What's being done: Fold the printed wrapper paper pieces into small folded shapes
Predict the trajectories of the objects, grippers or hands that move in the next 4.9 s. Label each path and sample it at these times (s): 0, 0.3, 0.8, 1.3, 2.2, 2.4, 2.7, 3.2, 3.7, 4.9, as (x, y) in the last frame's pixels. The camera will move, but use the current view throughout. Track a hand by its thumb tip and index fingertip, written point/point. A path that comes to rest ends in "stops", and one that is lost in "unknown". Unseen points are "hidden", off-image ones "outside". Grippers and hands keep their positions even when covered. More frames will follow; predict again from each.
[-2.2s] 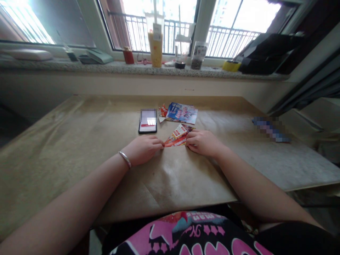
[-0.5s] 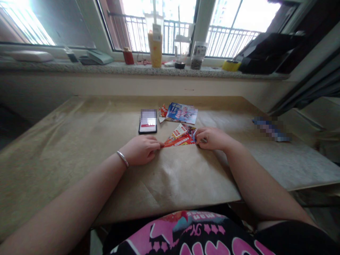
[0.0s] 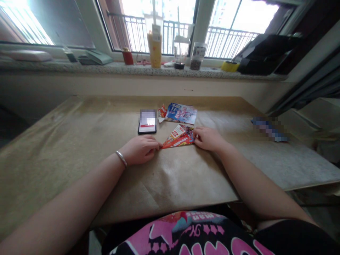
red and blue folded paper: (178, 137) (175, 139) (170, 146) (172, 145) (172, 145) (173, 146) (173, 148) (173, 149) (174, 149) (173, 141)
left hand: (152, 151)/(158, 152) (158, 151)/(162, 152) (161, 155)/(169, 145) (163, 164)/(171, 146) (167, 151)/(169, 145) (167, 151)/(170, 144) (169, 156)/(172, 135) (168, 149)/(167, 131) (161, 144)/(164, 135) (157, 146)/(159, 146)
right hand: (195, 139)/(194, 139) (184, 142)/(184, 137) (181, 146)/(176, 139) (185, 141)/(182, 140) (184, 144)/(186, 149) (182, 151)/(184, 149) (181, 158)/(178, 146) (182, 156)/(180, 148) (183, 149)/(179, 146) (185, 151)/(180, 143)

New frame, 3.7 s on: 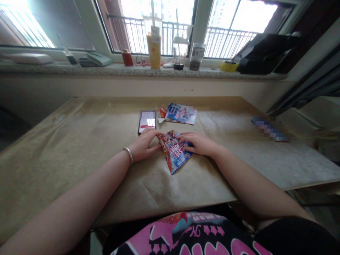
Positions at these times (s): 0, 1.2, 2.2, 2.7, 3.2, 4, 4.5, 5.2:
red and blue folded paper: (174, 149) (172, 142) (170, 135) (170, 136) (170, 136) (171, 139) (169, 139) (168, 137)
left hand: (161, 145)/(164, 136) (157, 147)/(159, 147) (156, 141)/(151, 142) (151, 142)/(152, 141) (152, 142)/(153, 143) (158, 147)/(162, 146) (163, 156)/(167, 152) (166, 160)/(162, 155)
right hand: (183, 150)/(179, 146) (185, 152)/(180, 144) (182, 139)/(186, 139) (189, 139)/(187, 138) (188, 139)/(187, 139) (187, 149)/(185, 149) (181, 151)/(178, 150) (181, 149)/(180, 151)

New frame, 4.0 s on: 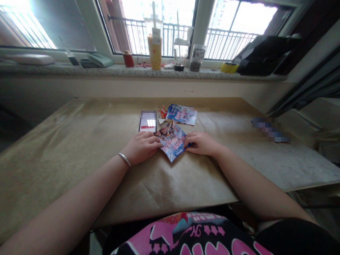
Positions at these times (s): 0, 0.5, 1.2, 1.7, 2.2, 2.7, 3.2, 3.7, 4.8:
left hand: (159, 148)/(162, 147) (164, 157)/(168, 153) (166, 160)/(163, 156) (169, 153)/(166, 155) (166, 146)/(160, 152) (163, 147)/(160, 149) (162, 145)/(159, 147) (161, 145)/(159, 146) (159, 148)/(161, 151)
right hand: (188, 149)/(185, 149) (181, 152)/(178, 151) (181, 150)/(180, 151) (182, 151)/(180, 153) (182, 147)/(179, 145) (180, 148)/(176, 148) (179, 147)/(175, 146) (179, 147)/(175, 146) (177, 148)/(171, 147)

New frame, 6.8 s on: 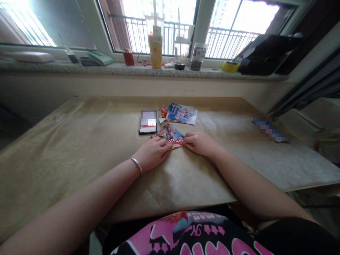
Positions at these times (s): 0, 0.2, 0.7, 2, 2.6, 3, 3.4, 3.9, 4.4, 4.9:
right hand: (185, 144)/(182, 146) (185, 144)/(182, 146) (185, 144)/(182, 146) (182, 147)/(177, 148) (182, 148)/(178, 149) (183, 148)/(180, 150) (187, 146)/(185, 149) (193, 144)/(191, 147) (197, 143)/(195, 146) (195, 141)/(192, 143)

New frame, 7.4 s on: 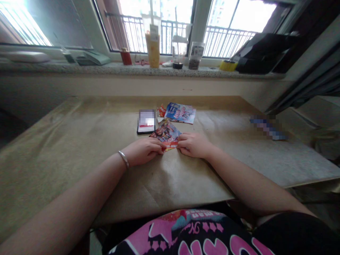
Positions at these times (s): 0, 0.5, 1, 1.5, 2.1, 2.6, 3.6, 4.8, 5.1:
red and blue folded paper: (168, 135) (168, 136) (168, 136) (166, 135) (167, 136) (168, 138) (176, 141) (177, 138) (176, 137)
left hand: (158, 152)/(163, 157) (156, 149)/(161, 158) (149, 152)/(158, 159) (155, 155)/(165, 154) (154, 155)/(162, 157) (148, 155)/(156, 160) (164, 156)/(172, 153) (158, 147)/(166, 142) (158, 148)/(167, 142)
right hand: (180, 148)/(179, 150) (181, 148)/(179, 150) (181, 148)/(179, 150) (175, 152)/(167, 153) (182, 147)/(175, 151) (190, 142)/(184, 147) (186, 135)/(182, 127) (191, 131)/(184, 130) (192, 133)/(183, 129)

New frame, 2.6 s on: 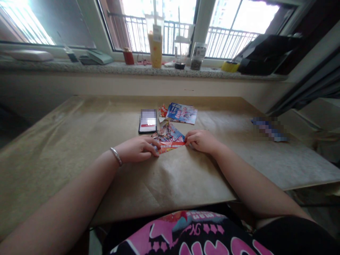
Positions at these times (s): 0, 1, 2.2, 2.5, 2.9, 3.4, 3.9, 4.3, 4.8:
red and blue folded paper: (170, 137) (179, 141) (180, 138) (178, 137) (175, 137) (175, 139) stops
left hand: (150, 154)/(158, 159) (166, 155)/(175, 153) (160, 146)/(168, 141) (161, 148)/(169, 142) (163, 149)/(170, 145) (164, 150)/(169, 146) (163, 148)/(170, 147) (160, 148)/(171, 148) (163, 146)/(169, 147)
right hand: (192, 141)/(186, 147) (188, 135)/(184, 127) (194, 131)/(186, 130) (194, 133)/(186, 128) (189, 138)/(184, 135) (187, 146)/(188, 149) (186, 144)/(186, 147) (184, 140)/(187, 144) (183, 140)/(186, 142)

